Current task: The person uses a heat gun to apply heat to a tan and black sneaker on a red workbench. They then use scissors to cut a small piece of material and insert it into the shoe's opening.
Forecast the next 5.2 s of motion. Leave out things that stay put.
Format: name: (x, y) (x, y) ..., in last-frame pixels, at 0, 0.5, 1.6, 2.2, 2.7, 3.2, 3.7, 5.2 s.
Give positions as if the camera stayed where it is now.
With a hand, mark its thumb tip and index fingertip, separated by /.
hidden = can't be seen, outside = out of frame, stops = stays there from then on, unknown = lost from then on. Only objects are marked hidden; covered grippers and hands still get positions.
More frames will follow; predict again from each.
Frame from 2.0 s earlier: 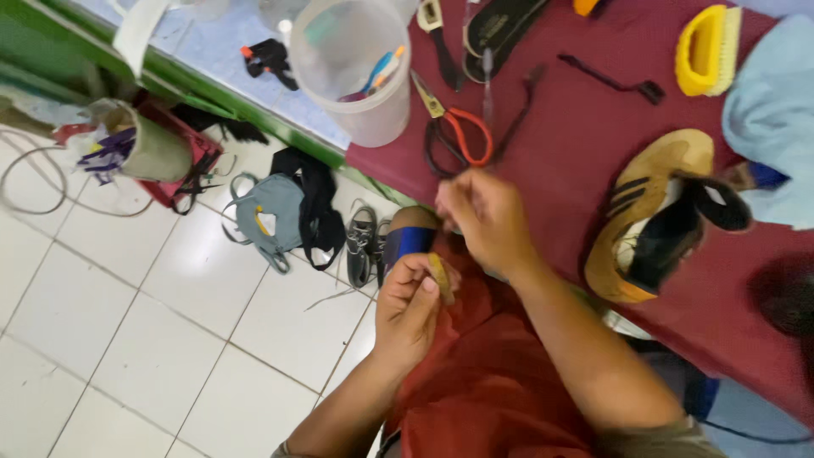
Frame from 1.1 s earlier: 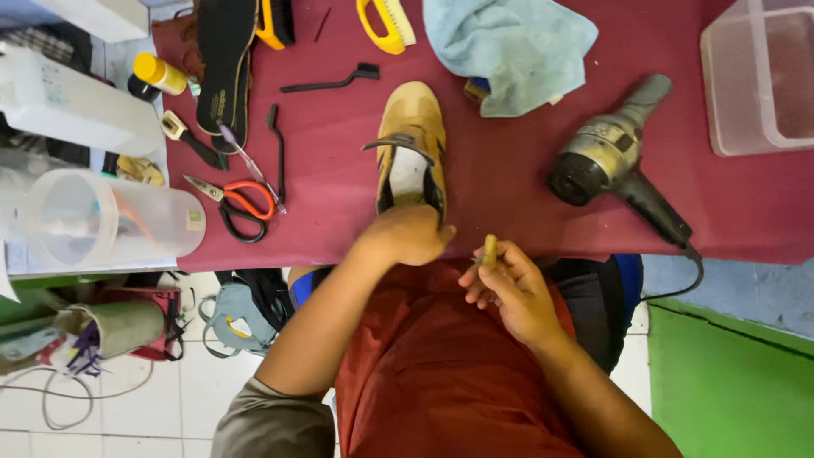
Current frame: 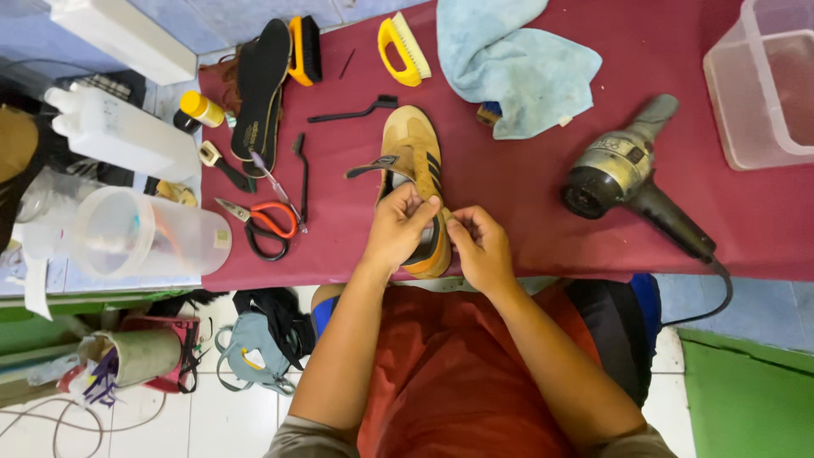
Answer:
tan sneaker with black stripes: (413, 188) (414, 185) (423, 182) (424, 182) (431, 184) stops
small yellowish rubber piece: (446, 215) (446, 198) (454, 192) (455, 196) (466, 212) (461, 201) (462, 210) (471, 208)
left hand: (432, 202)/(427, 216) (433, 191)/(439, 214) (439, 189)/(447, 215) (440, 191)/(447, 215) (446, 194)/(451, 218) (451, 195)/(456, 219) stops
right hand: (452, 229)/(450, 226) (451, 207)/(452, 202) (459, 197)/(459, 195) (462, 205)/(460, 202) (471, 218)/(466, 213) (468, 207)/(463, 204) (466, 220)/(466, 215) (476, 213)/(471, 210)

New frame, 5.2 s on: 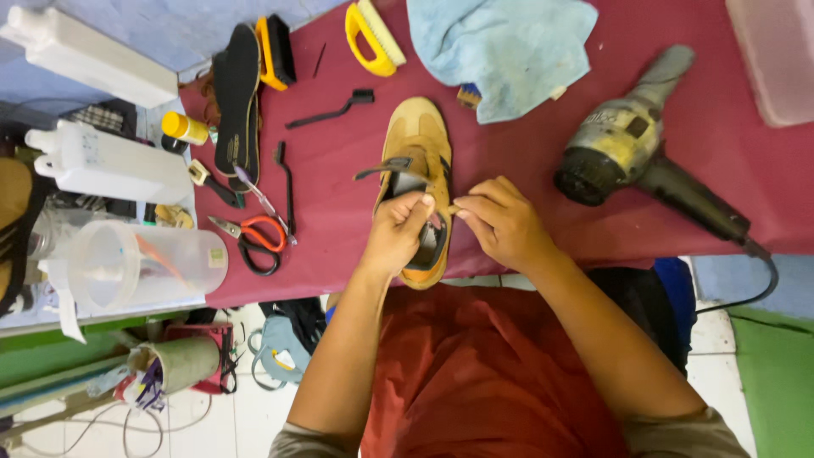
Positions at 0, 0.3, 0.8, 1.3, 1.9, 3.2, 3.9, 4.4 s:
tan sneaker with black stripes: (416, 187) (420, 182) (417, 182) (421, 186) (417, 188) (413, 216) (389, 232) (390, 234)
small yellowish rubber piece: (454, 210) (465, 197) (443, 213) (455, 213) (441, 223) (438, 226) (439, 294) (445, 274)
left hand: (434, 200)/(442, 226) (434, 200)/(443, 226) (434, 199)/(443, 226) (432, 200)/(440, 226) (428, 200)/(437, 228) (388, 230)/(396, 242) (384, 241)/(398, 266) (386, 245)/(401, 265)
right hand: (460, 215)/(455, 211) (463, 211)/(457, 206) (453, 222)/(446, 216) (460, 218)/(456, 214) (455, 227)/(449, 222) (447, 236)/(447, 228) (444, 300)/(445, 295) (447, 294)/(455, 295)

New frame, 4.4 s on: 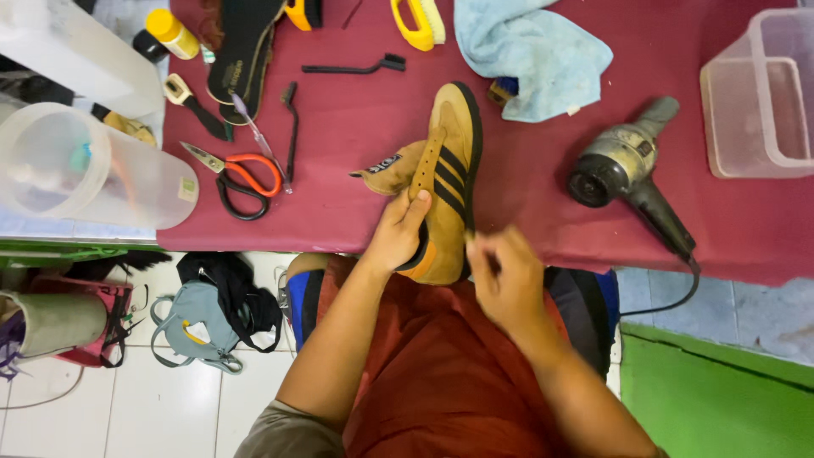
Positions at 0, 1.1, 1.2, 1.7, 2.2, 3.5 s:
tan sneaker with black stripes: (441, 183) (455, 181) stops
small yellowish rubber piece: (469, 237) (464, 220) (471, 267) (478, 260) (485, 228) (483, 263)
left hand: (435, 192)/(444, 215) (453, 189)/(466, 199) (450, 187)/(463, 200) (454, 186)/(464, 200) (454, 188)/(463, 200) (456, 194)/(456, 216)
right hand: (470, 255)/(474, 258) (464, 234)/(469, 240) (468, 276)/(472, 283) (482, 266)/(485, 269) (486, 241)/(488, 243) (483, 274)/(488, 284)

